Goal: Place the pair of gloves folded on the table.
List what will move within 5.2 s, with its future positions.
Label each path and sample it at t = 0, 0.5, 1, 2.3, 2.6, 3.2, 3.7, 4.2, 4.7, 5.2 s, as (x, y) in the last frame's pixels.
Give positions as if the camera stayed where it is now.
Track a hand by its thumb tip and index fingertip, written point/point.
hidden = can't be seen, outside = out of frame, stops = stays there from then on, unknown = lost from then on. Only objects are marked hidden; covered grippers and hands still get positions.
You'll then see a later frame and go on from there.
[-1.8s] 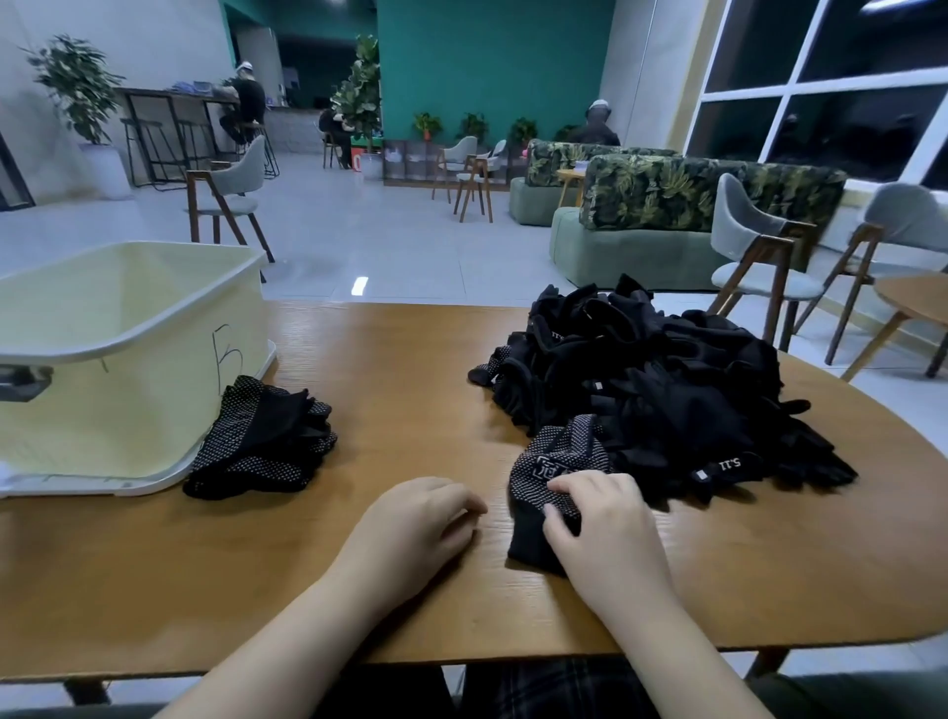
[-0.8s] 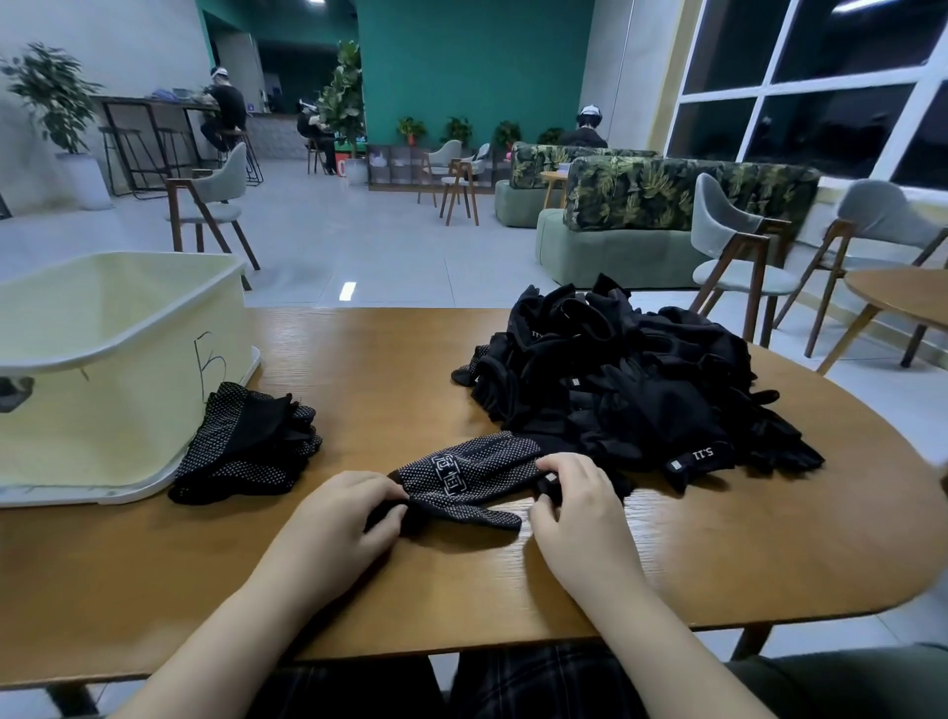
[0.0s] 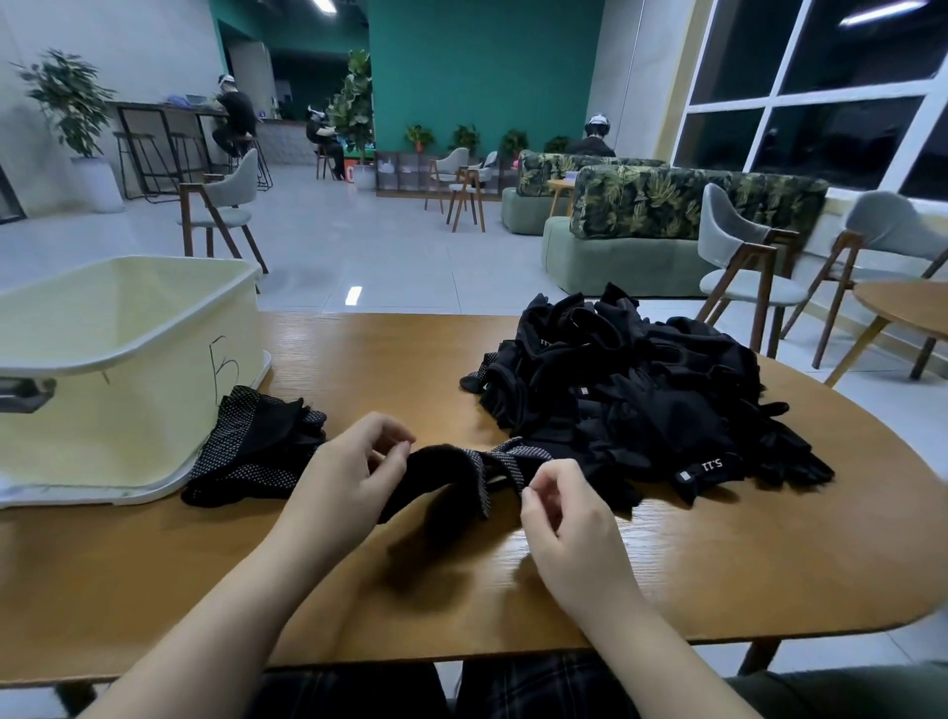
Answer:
black full-finger glove with dotted palm: (452, 471) (465, 493) (433, 459) (443, 496) (443, 495) (432, 533) (444, 522) (446, 509) stops
left hand: (405, 443)/(414, 448) (421, 502)/(452, 479) (399, 446)/(412, 428) (465, 513)/(486, 474) (465, 516)/(481, 475) (496, 465)/(517, 446) (483, 470)/(488, 430) (453, 545)/(474, 482) (458, 546)/(480, 486) (454, 535)/(471, 480)
right hand: (523, 493)/(527, 502) (496, 510)/(478, 495) (460, 456)/(469, 391) (528, 478)/(502, 452) (494, 466)/(486, 434) (511, 456)/(516, 442) (519, 476)/(511, 469) (479, 482)/(467, 458) (629, 463)/(634, 437) (532, 414)/(528, 383)

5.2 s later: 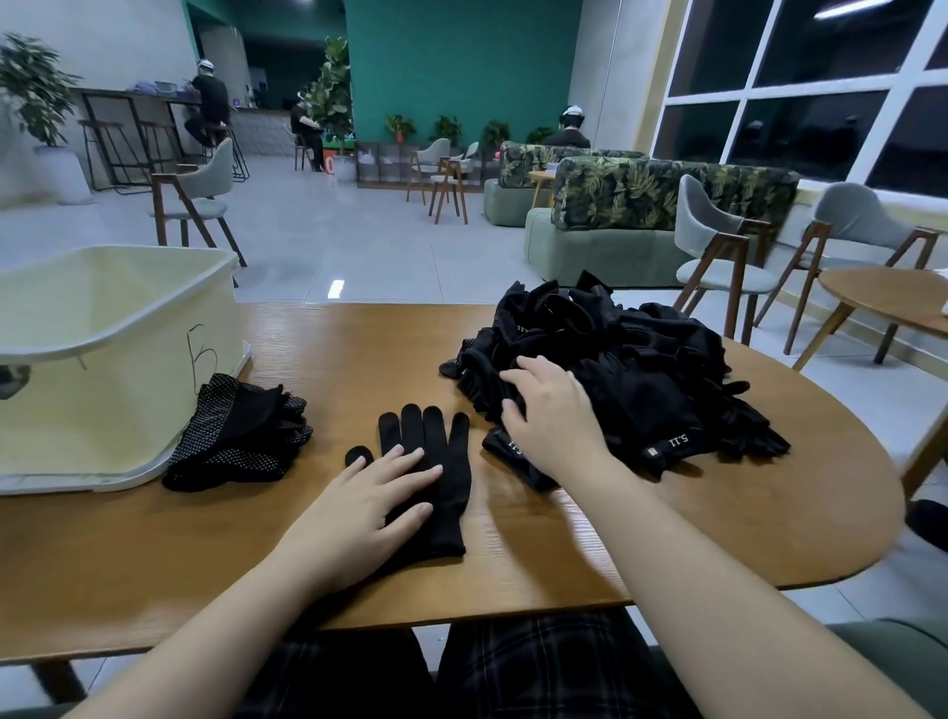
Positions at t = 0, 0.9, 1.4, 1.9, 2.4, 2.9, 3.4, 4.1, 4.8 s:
black full-finger glove with dotted palm: hidden (473, 358) (482, 360) (429, 334) (425, 371) (436, 376) (497, 418) (518, 448) (519, 457)
left hand: (430, 508)/(448, 460) (450, 374)/(473, 334) (457, 346)/(469, 349) (409, 289)/(414, 290) (418, 337)/(421, 330) (409, 405)/(409, 377) (380, 430)/(391, 405) (424, 477)/(430, 466) (423, 478)/(431, 472)
right hand: (507, 395)/(503, 367) (532, 408)/(529, 375) (541, 394)/(539, 380) (516, 395)/(511, 372) (452, 409)/(434, 387) (451, 354)/(448, 336) (531, 393)/(481, 376) (518, 424)/(515, 404) (552, 391)/(547, 373)

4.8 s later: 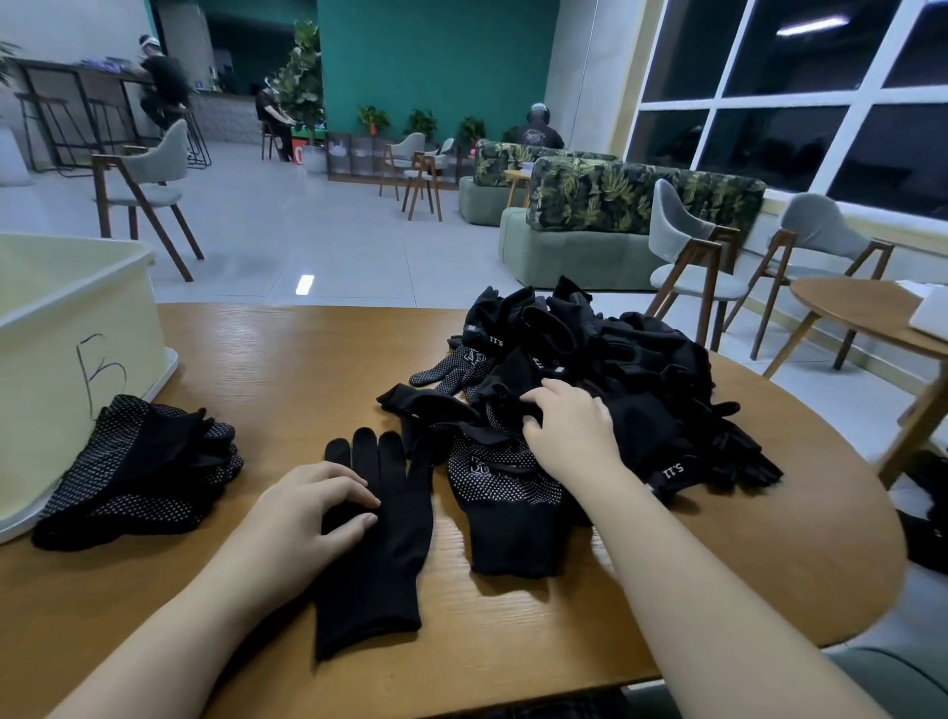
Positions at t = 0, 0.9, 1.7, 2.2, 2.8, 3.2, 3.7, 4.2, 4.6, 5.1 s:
black dotted glove with white logo: (459, 366) (443, 372) (336, 358) (301, 384) (329, 393) (474, 438) (506, 464) (549, 485) stops
left hand: (376, 522)/(384, 516) (362, 513)/(371, 511) (360, 376)/(325, 324) (296, 345)/(312, 342) (280, 351)/(283, 337) (334, 439)/(336, 435) (375, 511)/(392, 510) (371, 524)/(390, 530) (366, 523)/(391, 529) (383, 521)/(401, 526)
right hand: (528, 413)/(522, 391) (472, 392)/(457, 397) (391, 367)/(358, 321) (376, 398)/(374, 342) (374, 388)/(378, 361) (507, 409)/(496, 388) (517, 466)/(513, 453) (599, 404)/(602, 385) (542, 369)/(538, 347) (546, 387)/(551, 371)

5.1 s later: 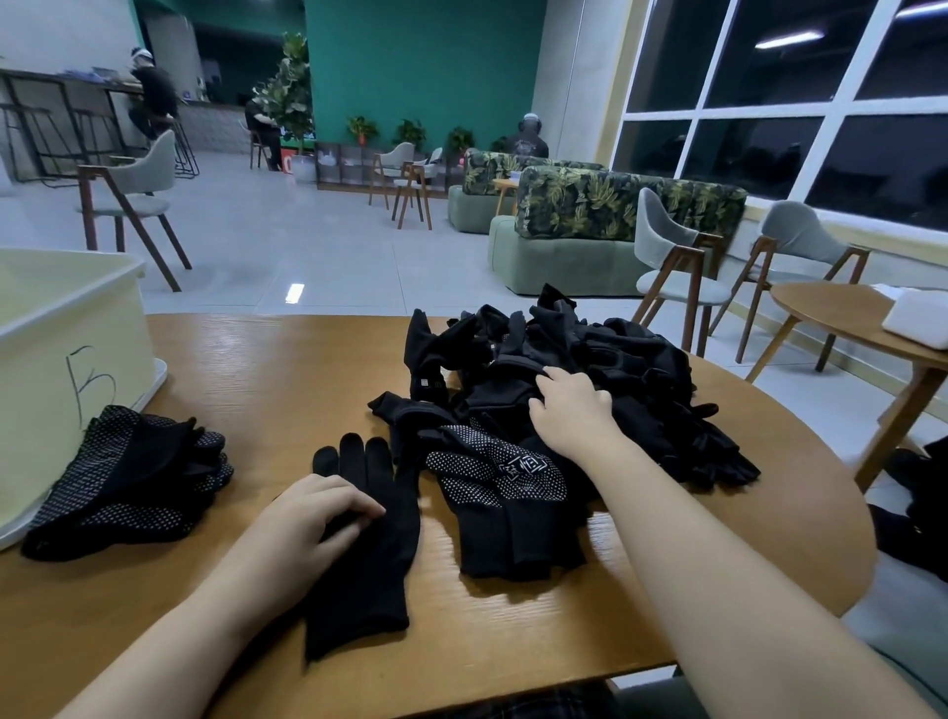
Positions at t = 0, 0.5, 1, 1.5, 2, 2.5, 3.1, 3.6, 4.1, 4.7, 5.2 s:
black full-finger glove with dotted palm: (370, 543) (358, 520) (518, 551) (564, 537) (471, 545) stops
black fingerless glove: (511, 378) (507, 386) (513, 379) (515, 362) (396, 420) (398, 466) (371, 527) (343, 532) (354, 538) stops
black fingerless glove with 5.11 strap: (409, 420) (409, 420) (409, 420) (409, 420) hidden hidden (415, 432) (395, 415) (343, 395) (401, 416) (385, 438)
left hand: (373, 526)/(389, 530) (392, 550)/(378, 537) (521, 497)/(533, 480) (555, 515)/(577, 484) (354, 497)/(358, 420) (367, 522)/(387, 489) (350, 572)/(374, 546) (341, 582)/(365, 554) (283, 550)/(334, 517) (295, 536)/(309, 517) (306, 544)/(315, 525)
right hand: (531, 392)/(536, 377) (509, 418)/(525, 389) (543, 397)/(536, 377) (558, 365)/(536, 338) (408, 478)/(380, 446) (448, 468)/(429, 425) (472, 436)/(453, 408) (423, 402)/(410, 396) (422, 409)/(388, 354) (424, 408)/(446, 401) (410, 378)/(416, 391)

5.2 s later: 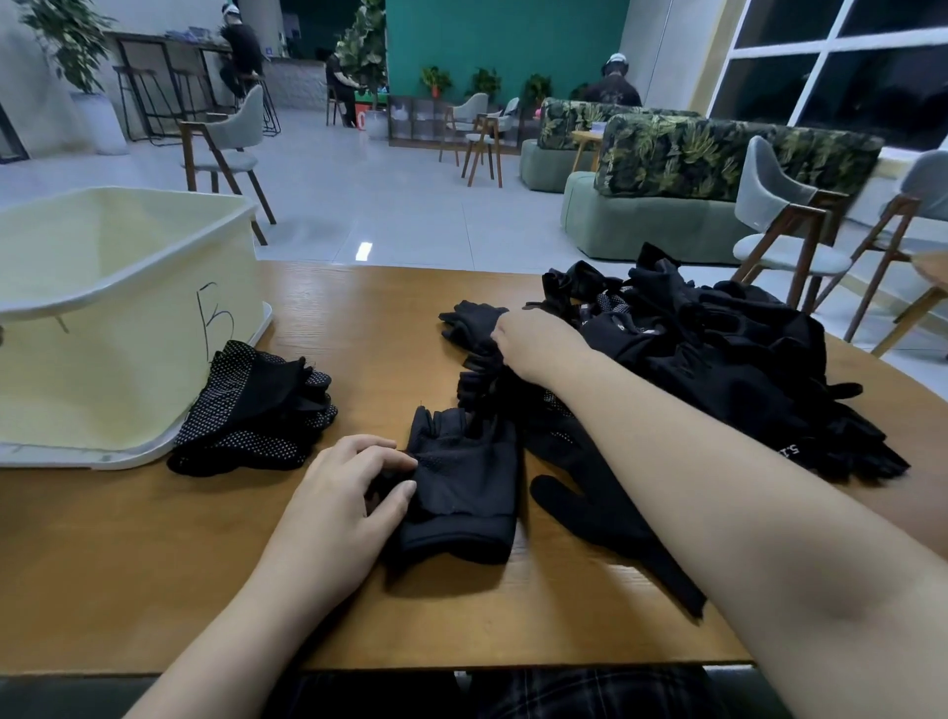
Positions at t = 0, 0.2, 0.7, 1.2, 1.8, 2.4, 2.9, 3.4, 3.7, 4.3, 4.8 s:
black fingerless glove: (459, 486) (459, 485) (459, 485) (465, 490) (426, 530) (427, 546) (445, 546) (448, 531) (456, 523) (452, 533) (440, 536)
black fingerless glove with white label: (474, 326) (477, 326) (479, 327) (471, 263) (415, 452) (429, 477) (445, 493) (453, 488) (457, 484) (440, 480) (438, 492)
left hand: (414, 487)/(417, 470) (413, 487)/(418, 469) (412, 488)/(420, 471) (448, 509)/(430, 451) (391, 492)/(363, 450) (393, 502)/(372, 443) (393, 569)/(449, 507) (415, 582)/(437, 485) (414, 543)/(405, 461) (407, 546)/(406, 541) (411, 545)/(420, 537)
right hand: (505, 333)/(510, 347) (515, 352)/(516, 333) (535, 359)/(511, 362) (503, 293)/(498, 256) (459, 490)/(434, 456) (456, 529)/(428, 492) (476, 579)/(445, 508) (477, 527)/(474, 517) (482, 509)/(469, 498) (507, 502)/(458, 467) (450, 575)/(450, 481)

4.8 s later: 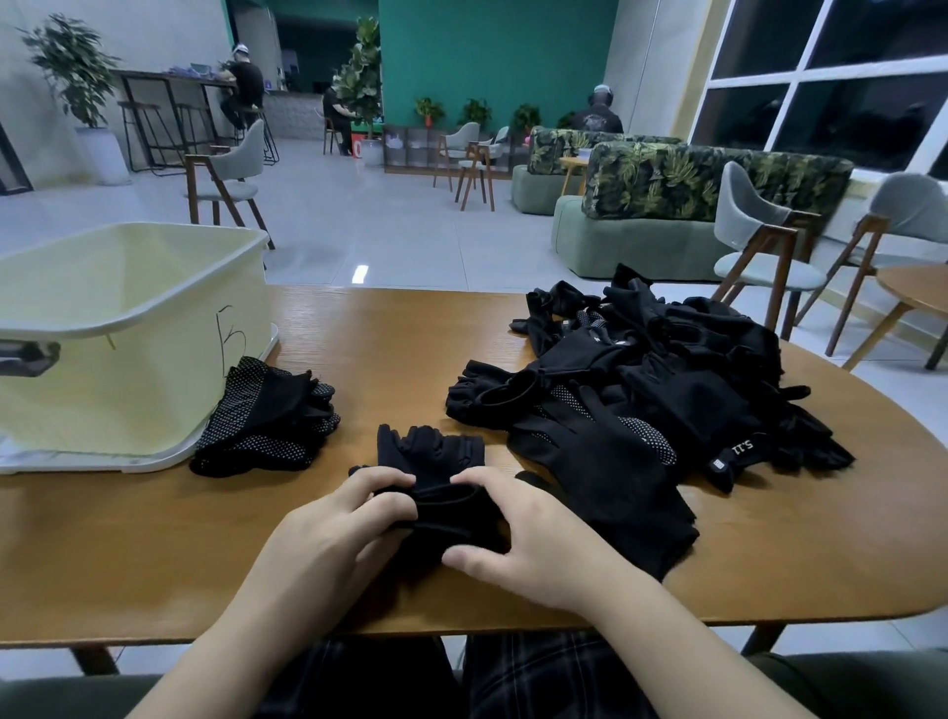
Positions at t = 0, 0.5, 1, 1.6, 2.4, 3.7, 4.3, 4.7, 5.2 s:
black fingerless glove: (432, 519) (428, 498) (416, 487) (401, 495) (361, 380) (287, 351) stops
black fingerless glove with white label: (430, 474) (425, 469) (419, 458) (397, 467) (364, 358) (289, 335) stops
left hand: (407, 525)/(415, 519) (398, 495)/(402, 492) (405, 470)/(384, 424) (345, 454)/(365, 446) (290, 434)/(299, 392) (289, 441)/(299, 400) (307, 442)/(312, 399) (356, 462)/(367, 435) (499, 423)/(489, 372)
right hand: (442, 553)/(441, 473) (453, 510)/(454, 481) (442, 443)/(451, 408) (421, 492)/(395, 460) (388, 388)/(375, 384) (328, 351)/(294, 337) (388, 389)/(350, 361) (457, 438)/(428, 430) (511, 445)/(501, 423)

